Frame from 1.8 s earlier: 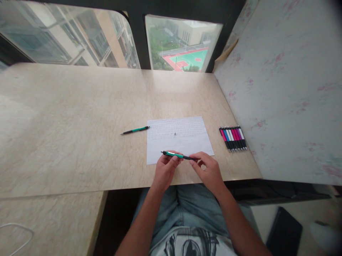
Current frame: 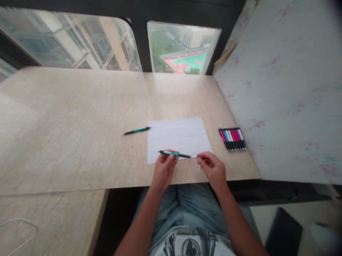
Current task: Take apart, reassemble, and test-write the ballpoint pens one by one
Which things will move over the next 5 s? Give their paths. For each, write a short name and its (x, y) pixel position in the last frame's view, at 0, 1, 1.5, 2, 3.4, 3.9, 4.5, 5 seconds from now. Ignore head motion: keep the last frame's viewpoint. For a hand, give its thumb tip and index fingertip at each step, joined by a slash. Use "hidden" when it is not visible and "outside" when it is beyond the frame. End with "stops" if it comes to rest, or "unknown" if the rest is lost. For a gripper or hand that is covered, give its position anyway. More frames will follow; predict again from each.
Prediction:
green and black ballpoint pen: (175, 154) (177, 154) (178, 155) (179, 155) (218, 144) (220, 144) (211, 136) (215, 135)
left hand: (174, 156)/(172, 153) (175, 156)/(174, 153) (176, 156)/(175, 153) (176, 156)/(175, 153) (180, 157)/(182, 158) (183, 159)/(185, 157) stops
right hand: (199, 160)/(198, 158) (194, 157)/(191, 159) (193, 156)/(193, 165) (196, 154)/(195, 165) (215, 146)/(230, 134) (219, 135)/(211, 139) (201, 129)/(201, 136) (204, 129)/(205, 126)

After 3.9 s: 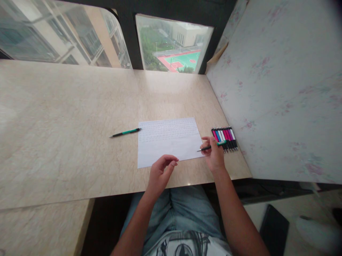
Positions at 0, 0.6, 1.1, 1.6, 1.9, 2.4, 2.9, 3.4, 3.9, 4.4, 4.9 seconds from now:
green and black ballpoint pen: (213, 146) (203, 136) (207, 136) (204, 137) (205, 136) (206, 131) (200, 136) (200, 135) (201, 135) (201, 135) (212, 133)
right hand: (212, 137)/(204, 140) (194, 130)/(194, 137) (196, 131)/(198, 127) (198, 135)/(212, 123) (200, 134)/(213, 123) (200, 126)/(193, 130) (192, 132)/(193, 138) (192, 131)/(194, 139) (193, 131)/(194, 139) (194, 131)/(195, 138) (208, 128)/(206, 128)

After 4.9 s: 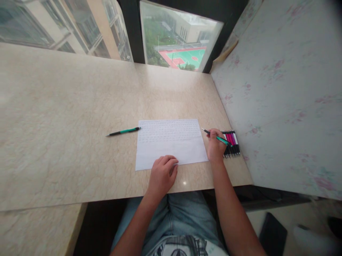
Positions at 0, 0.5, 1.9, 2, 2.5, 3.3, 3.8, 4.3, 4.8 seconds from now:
green and black ballpoint pen: (217, 137) (217, 151) (210, 153) (209, 153) (217, 144) stops
green and black ballpoint pen: (123, 132) (123, 132) (123, 132) (123, 132) (123, 132) (123, 132) (121, 133) (123, 131) (168, 165)
left hand: (176, 166)/(179, 164) (175, 165)/(179, 164) (175, 166)/(178, 163) (175, 166)/(178, 164) (176, 166)/(178, 164) (171, 166)/(176, 163) (120, 137)/(120, 128) (126, 137)/(124, 134) (174, 169)/(168, 163)
right hand: (213, 132)/(210, 131) (216, 150)/(227, 141) (213, 152)/(213, 151) (210, 152)/(211, 152) (216, 145)/(217, 147) (215, 145)/(216, 146) (195, 156)/(194, 150) (197, 156)/(193, 151) (189, 164)/(185, 174)

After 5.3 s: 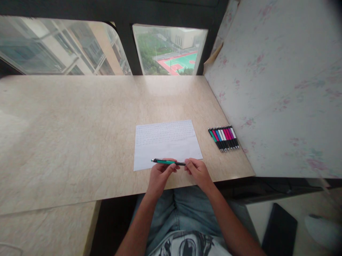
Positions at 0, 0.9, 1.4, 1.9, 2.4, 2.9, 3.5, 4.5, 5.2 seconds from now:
green and black ballpoint pen: (169, 162) (164, 160) (161, 159) (153, 159) (150, 159) (152, 160) (148, 159) (154, 160) (154, 160)
silver pen tip cone: (186, 164) (182, 159) (179, 157) (177, 153) (169, 143) stops
black pen grip sleeve: hidden hidden hidden hidden hidden (170, 158) (175, 141) (169, 143) (169, 143)
left hand: (176, 165)/(175, 162) (169, 161)/(170, 159) (166, 161)/(166, 158) (158, 160)/(159, 157) (157, 159)/(158, 157) (161, 161)/(161, 159) (155, 159)/(154, 157) (160, 162)/(160, 159) (160, 161)/(160, 159)
right hand: (186, 160)/(186, 172) (182, 161)/(181, 157) (181, 159)/(179, 160) (180, 155)/(180, 155) (171, 144)/(166, 142) (170, 160)/(168, 161) (176, 143)/(175, 142) (172, 157)/(173, 165) (171, 161)/(171, 158)

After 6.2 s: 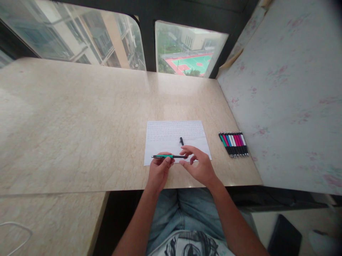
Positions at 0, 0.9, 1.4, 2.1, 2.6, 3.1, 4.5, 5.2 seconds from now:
black lower pen barrel: (181, 156) (192, 153) (188, 140) (184, 144) stops
small pen spring: hidden hidden hidden (184, 156) (187, 141) stops
thin ink refill: hidden (173, 154) (175, 155) (177, 156) (175, 153) (180, 157) (189, 143) (189, 143)
small silver pen ring: hidden hidden hidden hidden hidden hidden (181, 159) (192, 142)
left hand: (170, 159)/(169, 156) (164, 156)/(164, 154) (167, 157)/(167, 154) (169, 157)/(168, 154) (167, 155)/(167, 153) (173, 157)/(171, 155) (180, 160)/(178, 159) (175, 158)/(173, 157)
right hand: (182, 160)/(181, 152) (197, 155)/(195, 156) (189, 144)/(186, 140) (187, 157)/(185, 158) (188, 141)/(186, 140) (186, 158)/(182, 159) (183, 157)/(179, 159) (193, 140)/(191, 143)

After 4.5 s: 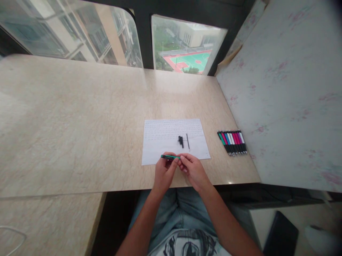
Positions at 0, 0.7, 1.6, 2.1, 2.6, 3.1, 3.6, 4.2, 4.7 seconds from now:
green and black ballpoint pen: (170, 157) (165, 156) (188, 150) (194, 140) (196, 141) (196, 141) (195, 141) (171, 155) (167, 155)
small silver pen ring: (180, 158) (190, 141) stops
left hand: (178, 160)/(176, 158) (173, 158)/(172, 156) (180, 161)/(179, 158) (179, 160)/(179, 158) (177, 158)/(179, 163) (177, 158)/(179, 162) (174, 156)/(176, 157) (173, 154)/(174, 153) (167, 153)/(169, 151)
right hand: (181, 156)/(177, 158) (192, 139)/(190, 142) (187, 153)/(186, 150) (194, 141)/(193, 140) (194, 157)/(194, 166) (194, 157)/(193, 166) (197, 146)/(200, 147) (178, 163)/(177, 165) (192, 140)/(189, 138)

